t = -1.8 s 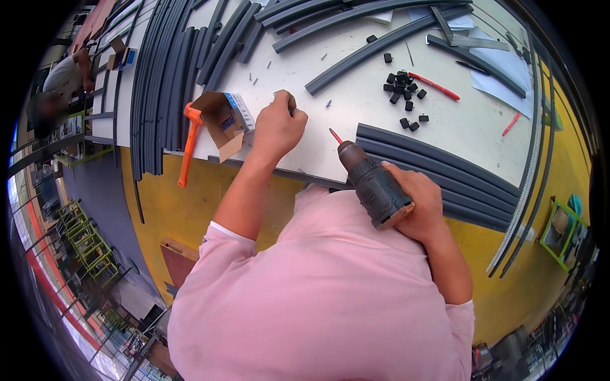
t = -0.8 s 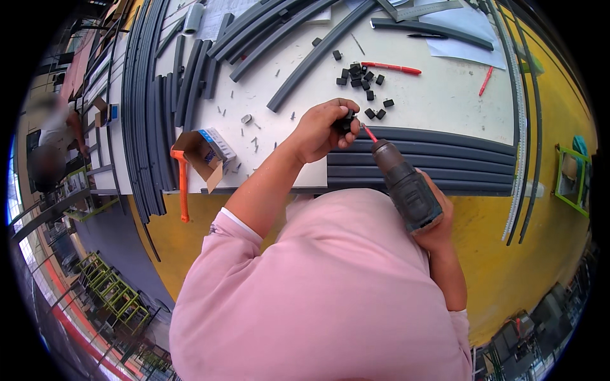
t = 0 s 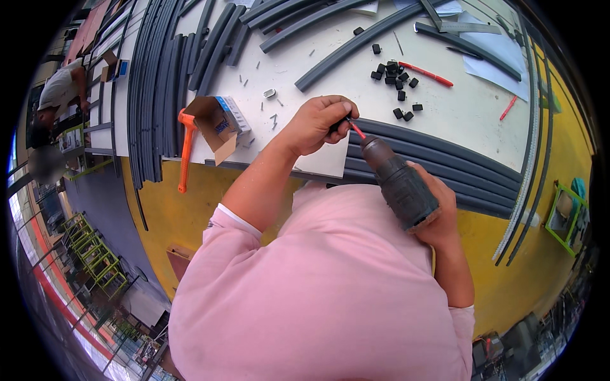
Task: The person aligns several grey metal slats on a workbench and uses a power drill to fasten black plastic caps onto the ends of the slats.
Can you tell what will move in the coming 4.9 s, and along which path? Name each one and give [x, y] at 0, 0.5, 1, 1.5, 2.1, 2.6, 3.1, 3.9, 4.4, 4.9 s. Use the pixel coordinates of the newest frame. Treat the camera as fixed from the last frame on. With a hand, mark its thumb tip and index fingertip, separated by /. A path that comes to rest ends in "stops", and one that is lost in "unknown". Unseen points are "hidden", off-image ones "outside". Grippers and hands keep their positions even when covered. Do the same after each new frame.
cordless power drill with red bit: [400, 185] [343, 183] [333, 185] [344, 178] [409, 221] [426, 217] [434, 201] [404, 181] [367, 172] [351, 167]
black plastic cap: [408, 116] [408, 116] [408, 116] [408, 116] [408, 116] [398, 112] [388, 108] [348, 111] [306, 111] [288, 113]
left hand: [345, 104]/[350, 115] [292, 110]/[298, 118] [290, 111]/[297, 114] [297, 103]/[300, 108] [382, 111]/[381, 114] [404, 119]/[394, 105] [387, 95]/[393, 107] [340, 92]/[358, 108] [305, 95]/[318, 108] [282, 97]/[298, 107]
right hand: [396, 201]/[405, 162] [363, 193]/[357, 158] [354, 192]/[347, 161] [365, 189]/[362, 156] [404, 235]/[429, 202] [416, 233]/[443, 201] [421, 223]/[448, 187] [400, 198]/[415, 158] [374, 185]/[376, 146] [362, 181]/[357, 142]

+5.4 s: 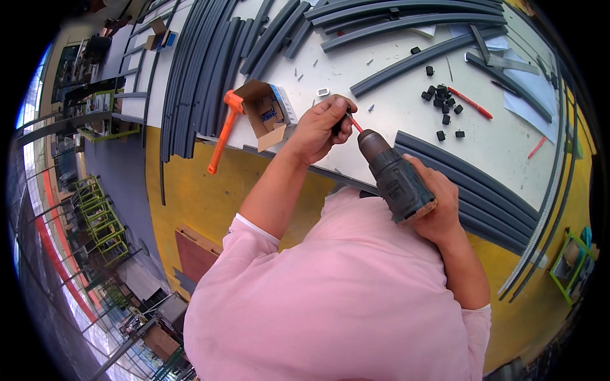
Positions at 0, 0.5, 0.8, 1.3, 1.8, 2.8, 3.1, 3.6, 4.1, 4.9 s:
cordless power drill with red bit: [396, 178] [392, 176] [397, 182] [438, 203] [469, 227] [483, 237] [486, 234] [500, 230] [474, 219] [421, 204]
black plastic cap: hidden hidden hidden hidden hidden hidden hidden [484, 150] [430, 140] hidden
black plastic cap: [440, 135] [440, 135] [440, 135] [440, 135] [458, 132] [486, 128] [502, 137] hidden hidden hidden
left hand: [341, 98]/[352, 111] [342, 97]/[343, 103] [348, 103]/[348, 108] [362, 97]/[361, 100] [441, 137]/[428, 123] [492, 117]/[486, 120] [499, 141]/[499, 132] [488, 158]/[483, 139] [435, 152]/[436, 141] [365, 137]/[376, 139]
right hand: [402, 194]/[408, 155] [402, 191]/[404, 154] [406, 195]/[411, 160] [434, 219]/[454, 188] [455, 244]/[480, 221] [469, 253]/[492, 236] [470, 251]/[495, 234] [483, 247]/[510, 223] [464, 237]/[480, 206] [425, 222]/[430, 183]

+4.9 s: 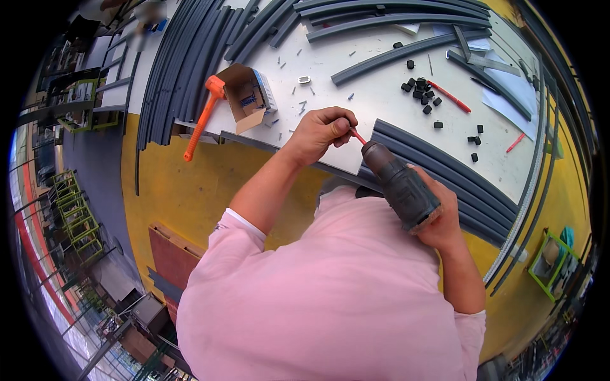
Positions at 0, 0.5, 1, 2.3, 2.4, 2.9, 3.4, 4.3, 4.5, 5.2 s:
cordless power drill with red bit: [400, 187] [387, 176] [384, 169] [460, 214] [459, 220] [473, 240] [467, 238] [461, 249] [463, 248] [463, 254]
black plastic cap: hidden hidden hidden hidden hidden [450, 144] [450, 149] [462, 160] [468, 160] [477, 166]
small metal screw: hidden hidden hidden hidden hidden [459, 162] [457, 164] [463, 172] [469, 173] [476, 178]
left hand: [345, 120]/[355, 124] [328, 113]/[338, 116] [322, 100]/[317, 99] [443, 129]/[439, 143] [451, 133]/[447, 147] [451, 130]/[460, 131] [452, 138]/[455, 138] [466, 150]/[466, 150] [472, 151]/[471, 149] [481, 157]/[475, 162]
right hand: [405, 206]/[410, 166] [391, 195]/[393, 155] [389, 189]/[392, 150] [452, 228]/[477, 200] [452, 230]/[479, 204] [459, 250]/[489, 223] [453, 251]/[485, 222] [456, 250]/[483, 230] [457, 251]/[484, 230] [458, 255]/[486, 238]

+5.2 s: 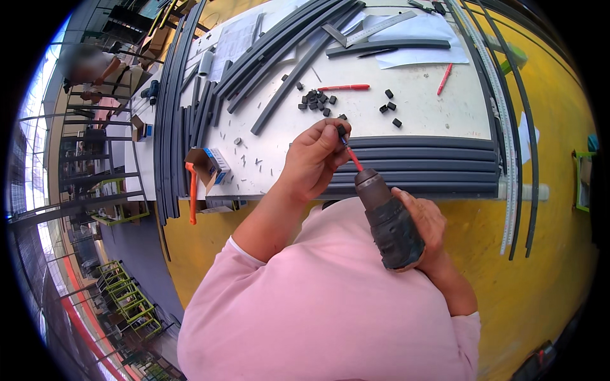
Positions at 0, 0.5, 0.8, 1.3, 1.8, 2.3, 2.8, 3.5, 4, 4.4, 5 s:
cordless power drill with red bit: [389, 221] [383, 228] [380, 229] [410, 225] [464, 245] [435, 256] [402, 272] [402, 273] [387, 259] [393, 249] [393, 247]
grey ribbed metal slat: [405, 190] [405, 190] [405, 190] [405, 190] [405, 190] [405, 190] [367, 186] [368, 191] [370, 191] [363, 185] [367, 186]
grey ribbed metal slat: [405, 178] [405, 178] [405, 178] [405, 178] [405, 178] [405, 178] [405, 178] [405, 178] [405, 178] [364, 182] [360, 172]
black plastic cap: [340, 131] [338, 141] [341, 146] [380, 137] [443, 159] [403, 198] [383, 220] [388, 221] [381, 209] [379, 204] [379, 204]
small metal screw: [345, 142] [343, 151] [342, 155] [382, 146] [446, 167] [407, 204] [386, 225] hidden hidden hidden hidden
left hand: [327, 123]/[346, 129] [324, 134]/[344, 139] [328, 136]/[346, 144] [370, 125]/[385, 135] [349, 196]/[347, 182] [354, 200]/[357, 188] [347, 206]/[361, 191] [353, 204]/[361, 192] [352, 204]/[361, 190] [338, 206]/[348, 186] [344, 205]/[353, 188]
right hand: [392, 224]/[404, 191] [393, 230]/[399, 200] [400, 224]/[398, 201] [417, 223]/[427, 197] [453, 241]/[468, 219] [434, 251]/[440, 231] [399, 275]/[411, 249] [398, 278]/[410, 252] [375, 276]/[402, 241] [377, 276]/[401, 234] [381, 267]/[401, 230]

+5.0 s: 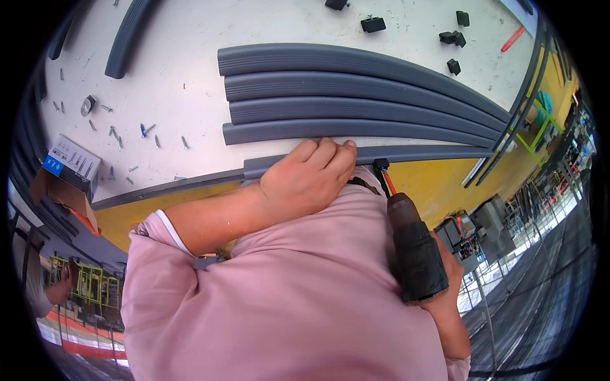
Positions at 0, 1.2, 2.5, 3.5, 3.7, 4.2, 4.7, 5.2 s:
cordless power drill with red bit: [416, 250] [418, 258] [427, 239] [478, 243] [503, 194] [481, 222] [470, 221] [445, 215]
grey ribbed metal slat: [383, 153] [380, 155] [387, 156] [392, 177] [403, 179] [456, 194] hidden hidden
black plastic cap: [381, 164] [380, 174] hidden hidden [374, 134] [369, 136] hidden hidden
left hand: [334, 171]/[351, 145] [336, 161]/[349, 147] [365, 169]/[371, 152] [377, 144]/[372, 137] [376, 142]/[366, 133] [371, 136]/[369, 135] unknown
right hand: [402, 271]/[425, 230] [421, 263]/[432, 229] [453, 242]/[445, 205] [491, 256]/[494, 241] [502, 213]/[520, 196] [457, 227]/[473, 220] [445, 227]/[455, 224] [418, 227]/[427, 220]

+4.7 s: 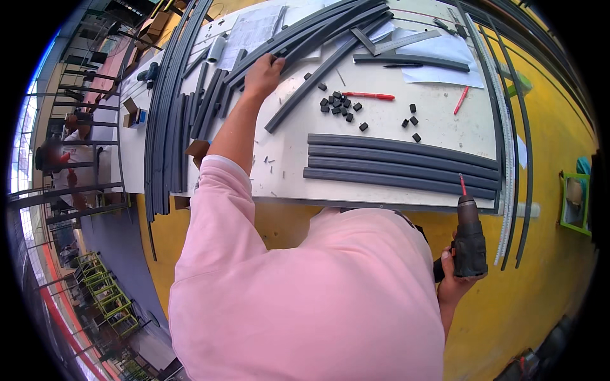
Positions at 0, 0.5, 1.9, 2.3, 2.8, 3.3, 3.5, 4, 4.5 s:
cordless power drill with red bit: [469, 239] [447, 243] [455, 232] [457, 220] [452, 206] [439, 203] [425, 202] [413, 205] [417, 210]
grey ribbed metal slat: [303, 46] [293, 59] stops
black plastic cap: [405, 123] [405, 123] [406, 116] [406, 150] hidden hidden hidden [362, 160] [375, 161]
left hand: [282, 60]/[275, 66] [334, 100]/[335, 96] [408, 126]/[402, 118] [397, 140]/[404, 142] [257, 168]/[255, 169] [268, 148]/[265, 151] [290, 136]/[299, 133] [348, 136]/[361, 145] [365, 134]/[376, 146]
right hand: [448, 252]/[456, 246] [424, 256]/[433, 253] [440, 249]/[452, 243] [442, 243]/[457, 225] [442, 229]/[451, 219] [437, 227]/[443, 201] [422, 220]/[426, 187] [413, 225]/[420, 185] [419, 224]/[431, 189]

